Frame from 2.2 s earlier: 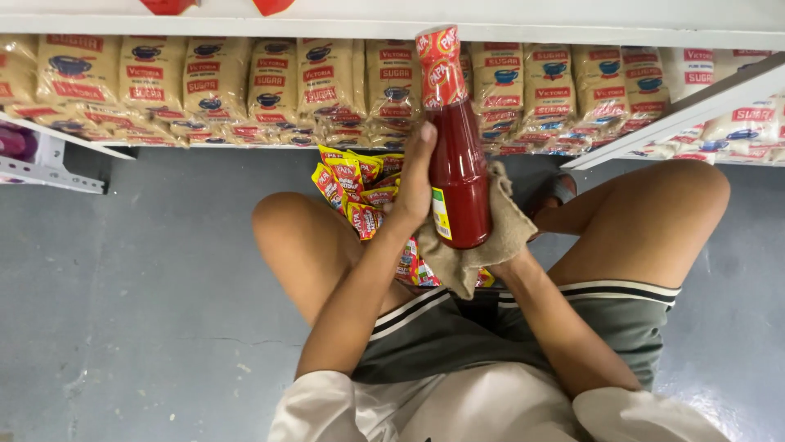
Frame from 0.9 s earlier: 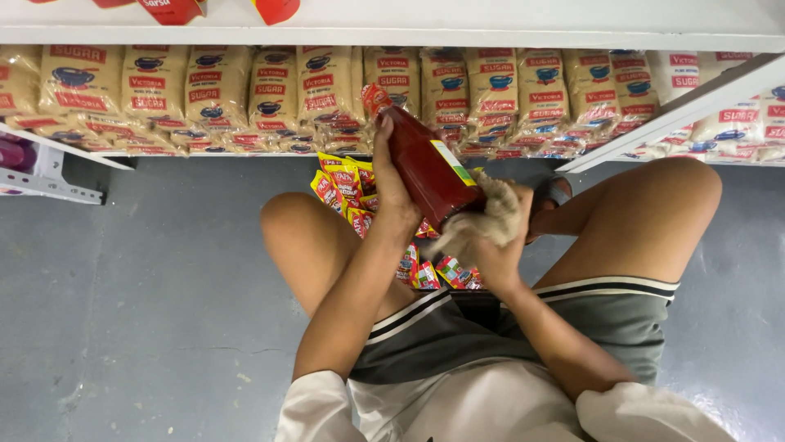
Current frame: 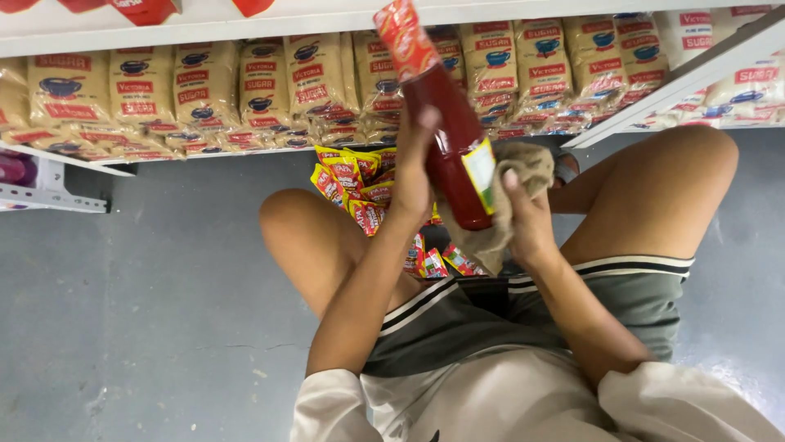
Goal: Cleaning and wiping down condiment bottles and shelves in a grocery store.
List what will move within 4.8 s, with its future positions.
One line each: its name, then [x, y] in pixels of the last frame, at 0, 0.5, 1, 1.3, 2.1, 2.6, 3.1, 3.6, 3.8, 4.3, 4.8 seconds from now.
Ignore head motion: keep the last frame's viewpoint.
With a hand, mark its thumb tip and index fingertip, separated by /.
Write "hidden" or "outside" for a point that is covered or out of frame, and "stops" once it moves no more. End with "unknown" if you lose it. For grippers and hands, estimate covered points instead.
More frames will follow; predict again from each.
beige cleaning cloth: [512, 196] [527, 106] [503, 153] [586, 43] [683, 6] [668, 17] [676, 8] [679, 2] [678, 2] [673, 5] [684, 16]
red banana ketchup bottle: [443, 123] [485, 160] [448, 169] [457, 148] outside outside outside outside outside outside outside
left hand: [431, 114]/[450, 95] [466, 158]/[482, 143] [449, 152]/[435, 122] [473, 159]/[445, 114] outside outside outside outside outside outside outside
right hand: [503, 180]/[500, 156] [490, 138]/[519, 85] [482, 152]/[505, 109] outside outside outside outside outside outside outside outside

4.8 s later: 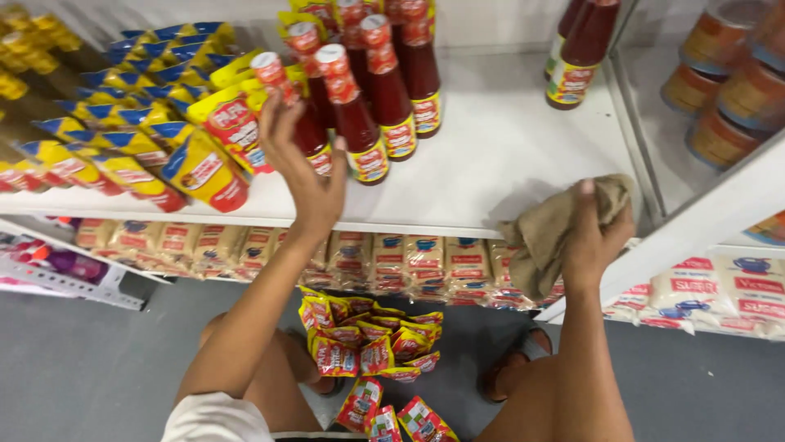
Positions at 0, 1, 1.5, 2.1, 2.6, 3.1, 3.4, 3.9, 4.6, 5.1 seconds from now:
beige cleaning cloth: [558, 233] [474, 268] [411, 336] [443, 320] [412, 325] [459, 340] [448, 333] [450, 322] [439, 316] [477, 312]
red banana ketchup bottle: [300, 123] [342, 269] [393, 319] [404, 340] [398, 334] [421, 337] [416, 346] [420, 350] [403, 323] [410, 324]
left hand: [352, 139]/[315, 102] [372, 324]/[352, 265] [399, 375]/[393, 320] [413, 380]/[409, 335] [410, 377]/[405, 331] [415, 373]/[402, 321] [413, 369]/[401, 319] [418, 379]/[406, 325] [418, 372]/[404, 322] [420, 372]/[408, 329]
right hand: [586, 186]/[588, 191] [528, 235]/[518, 217] [396, 325]/[427, 292] [439, 296]/[449, 284] [401, 329]/[413, 308] [446, 316]/[464, 288] [441, 324]/[435, 307] [446, 310]/[438, 296] [417, 320]/[429, 306] [469, 307]/[473, 283]

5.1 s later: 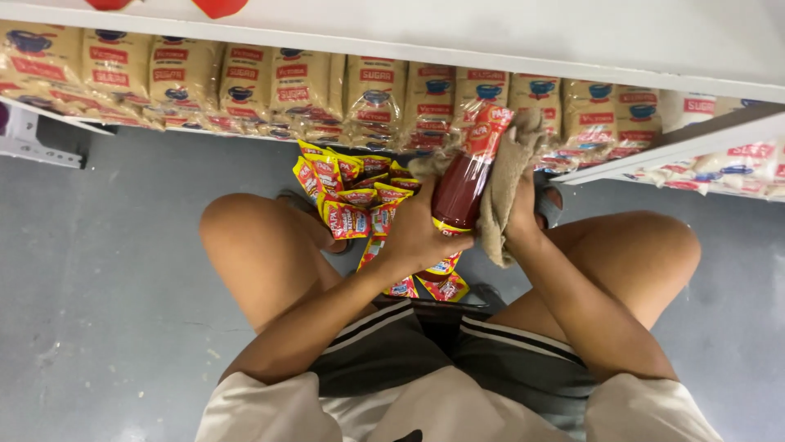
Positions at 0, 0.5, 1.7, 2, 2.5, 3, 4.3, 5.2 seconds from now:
beige cleaning cloth: [505, 178] [472, 230] [458, 207] [447, 218] [457, 178] [468, 196] [701, 59] [672, 71]
red banana ketchup bottle: [462, 187] [431, 165] [391, 180] [376, 163] [427, 185] [437, 208] outside outside
left hand: [473, 239]/[451, 194] [462, 217]/[433, 153] [364, 121]/[372, 134] [316, 112]/[326, 128] [437, 183]/[426, 181] [361, 154]/[362, 172] outside outside
right hand: [500, 172]/[500, 146] [482, 174]/[481, 158] [420, 155]/[424, 158] [422, 167]/[422, 172] [419, 199]/[419, 207] [437, 179]/[439, 174] [711, 30]/[738, 11] [679, 42]/[688, 29]

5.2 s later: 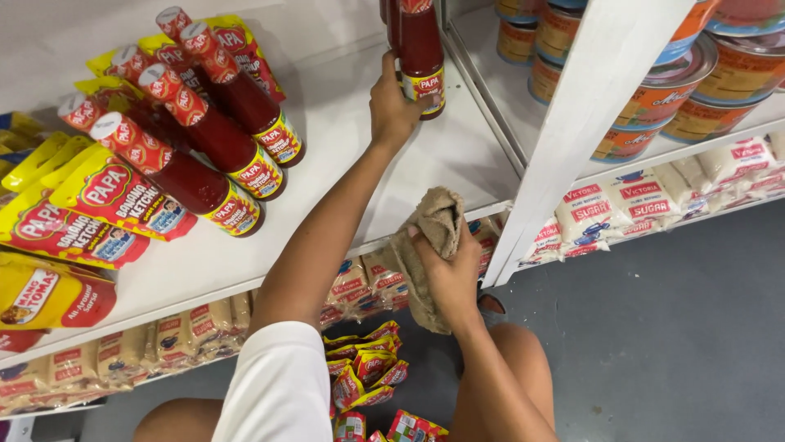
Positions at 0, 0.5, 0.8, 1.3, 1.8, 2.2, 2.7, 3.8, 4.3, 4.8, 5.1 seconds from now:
beige cleaning cloth: [429, 252] [423, 262] [380, 279] [362, 344] [355, 386] [389, 393] [363, 397] [310, 405] [372, 381] [351, 396] [339, 398]
red banana ketchup bottle: [420, 52] [386, 103] [386, 103] [386, 103] hidden hidden hidden hidden hidden hidden hidden
red banana ketchup bottle: [186, 180] [186, 180] [196, 175] [172, 324] [245, 384] outside outside [231, 431] [236, 421] [237, 430] [246, 423]
left hand: [436, 103]/[401, 51] [297, 162]/[247, 149] [251, 183]/[184, 176] [246, 357]/[193, 285] [193, 346]/[212, 345] [214, 413]/[226, 406] [197, 427]/[205, 420] [235, 390]/[241, 383] [227, 380]/[226, 377] [244, 391]/[255, 384] [252, 381]/[263, 380]
right hand: [416, 237]/[428, 218] [417, 241]/[425, 229] [372, 258]/[382, 242] [345, 295]/[341, 274] [313, 402]/[336, 350] [355, 395]/[363, 344] [350, 413]/[347, 383] [283, 381]/[292, 363] [332, 361]/[346, 358] [301, 396]/[333, 343] [310, 390]/[317, 362]

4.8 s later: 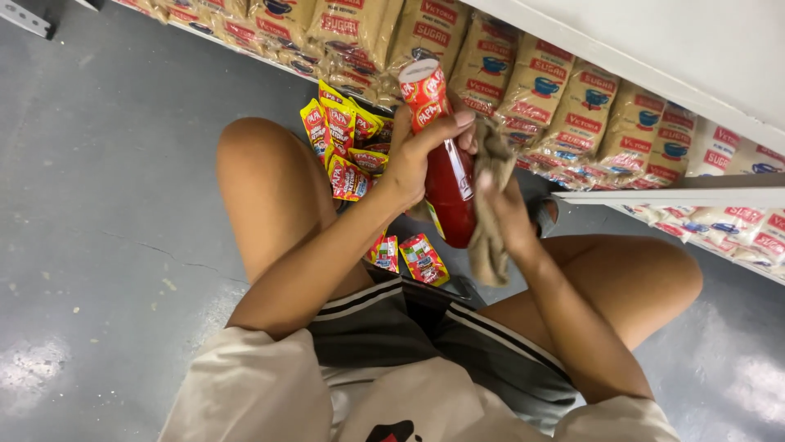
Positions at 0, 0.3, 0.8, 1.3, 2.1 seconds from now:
beige cleaning cloth: [491, 203] [485, 197] [479, 254] [491, 201] [482, 256]
red banana ketchup bottle: [443, 160] [441, 159] [436, 177] [466, 157] [460, 178]
left hand: [466, 123]/[464, 124] [463, 119]/[462, 126] [420, 110]/[432, 122] [498, 99]/[478, 93] [432, 72]/[437, 69]
right hand: [459, 171]/[482, 143] [467, 171]/[471, 150] [465, 203]/[447, 207] [470, 185]/[481, 162] [455, 200]/[438, 197]

